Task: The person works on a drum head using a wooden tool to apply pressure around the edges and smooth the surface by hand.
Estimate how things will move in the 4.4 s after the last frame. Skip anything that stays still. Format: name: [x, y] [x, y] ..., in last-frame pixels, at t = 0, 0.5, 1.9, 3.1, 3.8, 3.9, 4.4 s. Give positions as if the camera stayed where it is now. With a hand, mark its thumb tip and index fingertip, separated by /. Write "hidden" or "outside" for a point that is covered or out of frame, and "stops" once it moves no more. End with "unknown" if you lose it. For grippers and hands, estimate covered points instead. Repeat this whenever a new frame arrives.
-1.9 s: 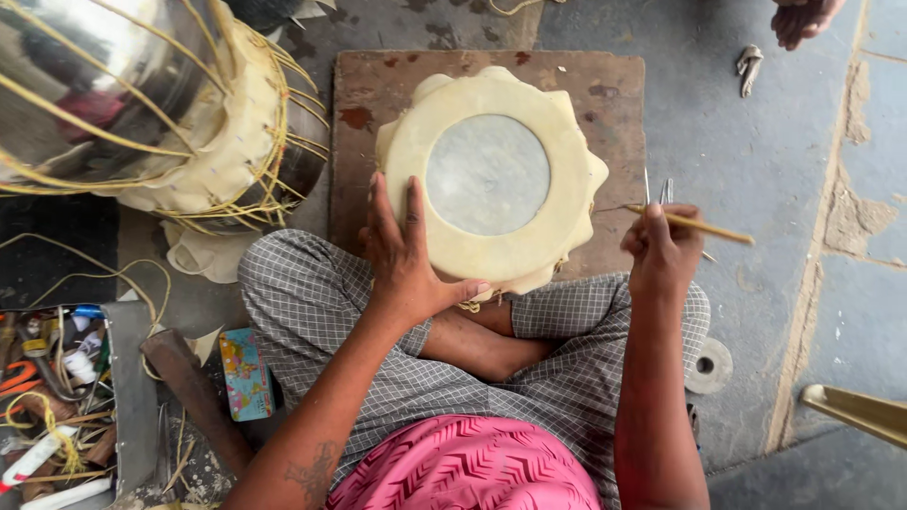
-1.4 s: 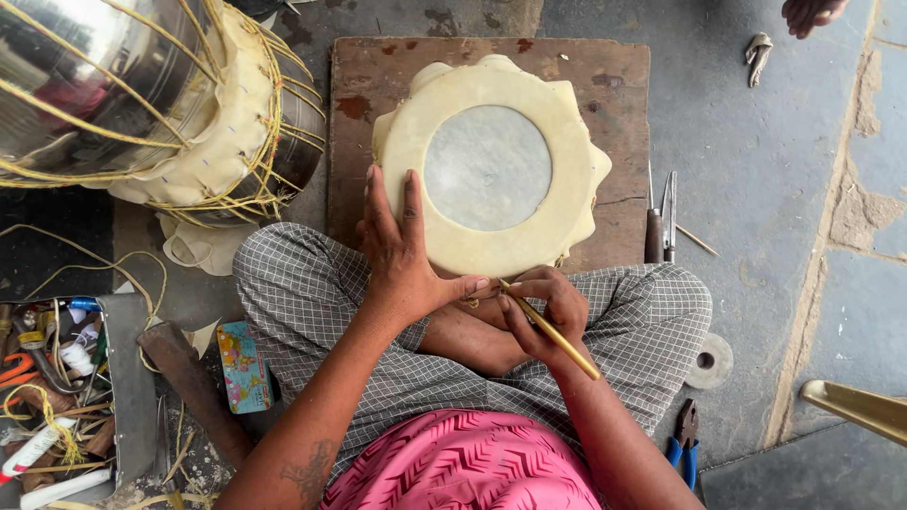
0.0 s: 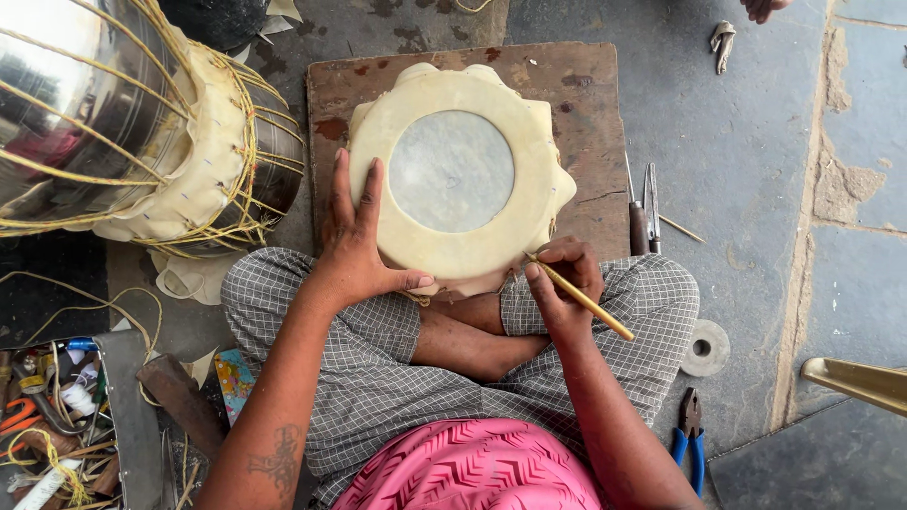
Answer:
thin golden pen-like tool: [582, 297] [574, 300] [608, 278] [603, 264] [557, 321] [556, 319] [576, 301]
left hand: [428, 292]/[372, 158] [428, 293]/[375, 158] [426, 293]/[373, 157] [425, 293]/[371, 157] [454, 295]/[379, 175] stops
right hand: [531, 267]/[547, 264] [521, 268]/[536, 264] [549, 243]/[563, 244] [545, 236]/[559, 236] [507, 284]/[521, 281] [505, 284]/[520, 281] [517, 274]/[532, 273]

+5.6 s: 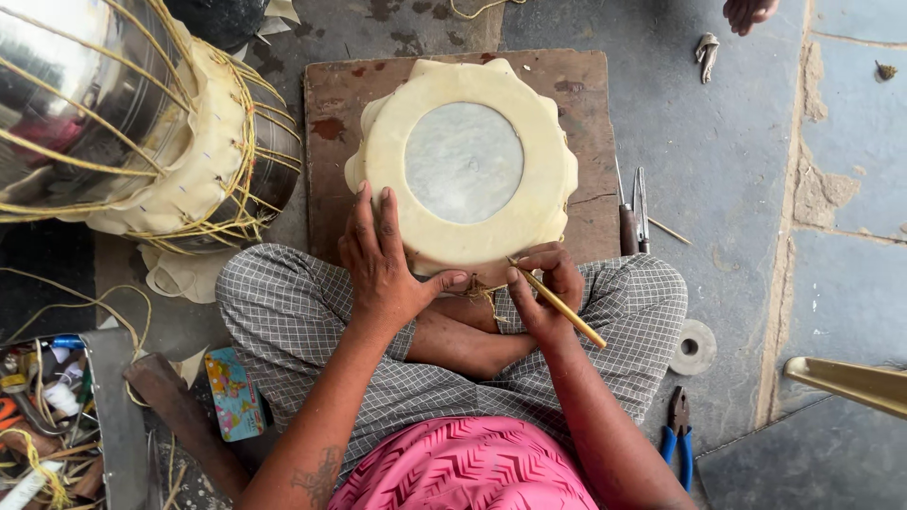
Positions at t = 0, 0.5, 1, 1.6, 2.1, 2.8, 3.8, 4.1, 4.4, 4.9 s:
small drum with cream skin head: [463, 170] [461, 170] [461, 168] [461, 167] [461, 166] [460, 166] [458, 165] [453, 164] [469, 146] [469, 146]
thin golden pen-like tool: [558, 305] [555, 303] [553, 302] [554, 297] [596, 274] [597, 271] [543, 304] [543, 301] [589, 290] [610, 227]
right hand: [510, 271]/[526, 267] [508, 267]/[523, 266] [506, 264]/[523, 263] [507, 263]/[523, 262] [549, 242]/[563, 240] [543, 242]/[557, 242] [494, 269]/[510, 269] [493, 269]/[506, 266] [530, 263]/[544, 260] [602, 233]/[596, 236]

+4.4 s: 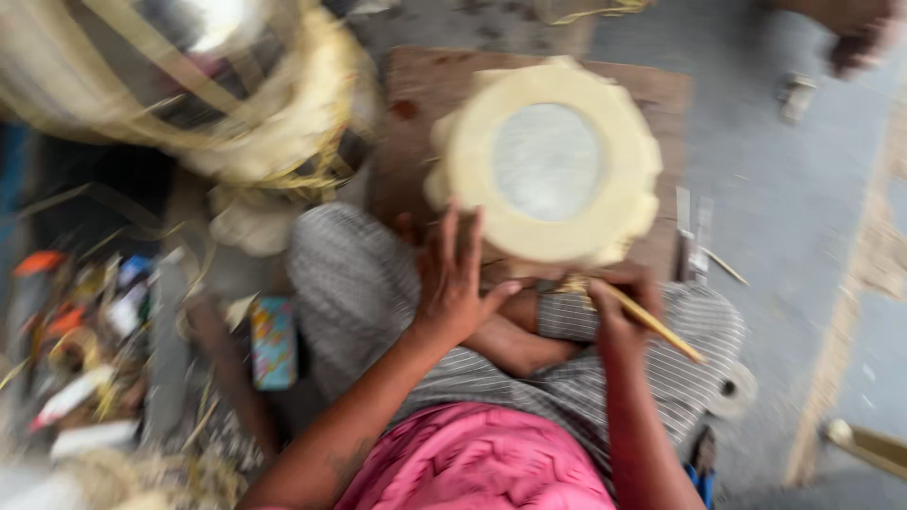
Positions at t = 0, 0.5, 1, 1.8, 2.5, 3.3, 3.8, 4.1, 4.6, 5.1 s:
small drum with cream skin head: [546, 167] [546, 167] [546, 167] [546, 167] [546, 167] [577, 113] [597, 127] [596, 176] [539, 163] [537, 156]
thin golden pen-like tool: [648, 320] [679, 263] [687, 283] [783, 477] [716, 424] [826, 404] [755, 366] [689, 330] [657, 268] [693, 253]
small golden pen cap: hidden hidden hidden hidden hidden hidden hidden hidden [319, 352] [350, 367]
colorful blue tin box: [274, 341] [274, 341] [274, 341] [274, 341] [274, 341] [274, 341] [274, 341] [274, 341] [265, 361] [272, 381]
left hand: [511, 285]/[463, 210] [181, 322]/[170, 318] [257, 362]/[250, 359] [494, 319]/[489, 294] [621, 363]/[624, 308] [590, 150]/[586, 56] [581, 240]/[602, 142] [557, 285]/[577, 212] [269, 338]/[245, 325] [351, 313]/[340, 300]
right hand: [591, 282]/[607, 282] [669, 268]/[662, 270] [643, 266]/[648, 276] [770, 435]/[777, 427] [711, 396]/[729, 386] [801, 351]/[818, 351] [724, 329]/[750, 307] [657, 291]/[681, 266] [620, 230]/[637, 207] [644, 210]/[650, 181]

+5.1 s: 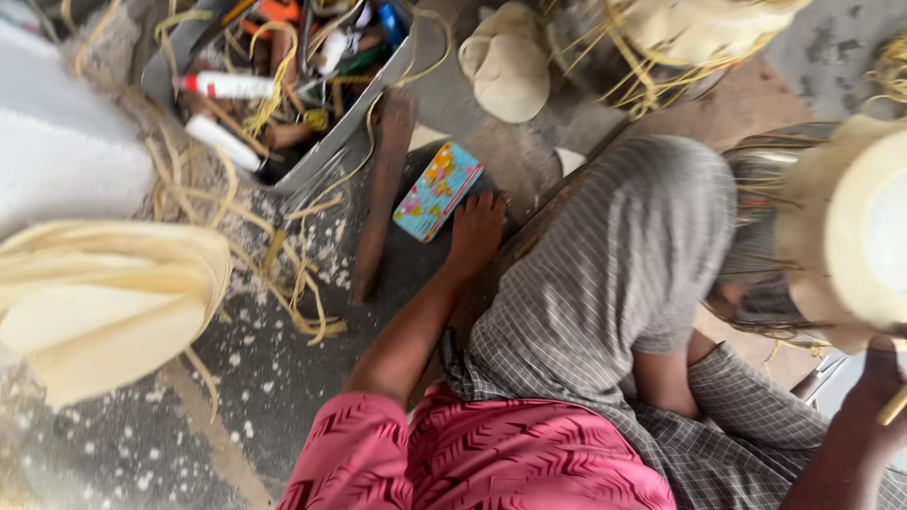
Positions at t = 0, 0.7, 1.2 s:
small drum with cream skin head: [836, 234] outside outside
thin golden pen-like tool: [893, 407] [741, 484] [733, 480]
small golden pen cap: [554, 270] [689, 357] [728, 427]
left hand: [500, 218]/[500, 200] [647, 353]/[668, 337] [674, 411]/[698, 404]
right hand: [881, 345]/[905, 327] [722, 443]/[702, 422] [699, 439]/[690, 432]

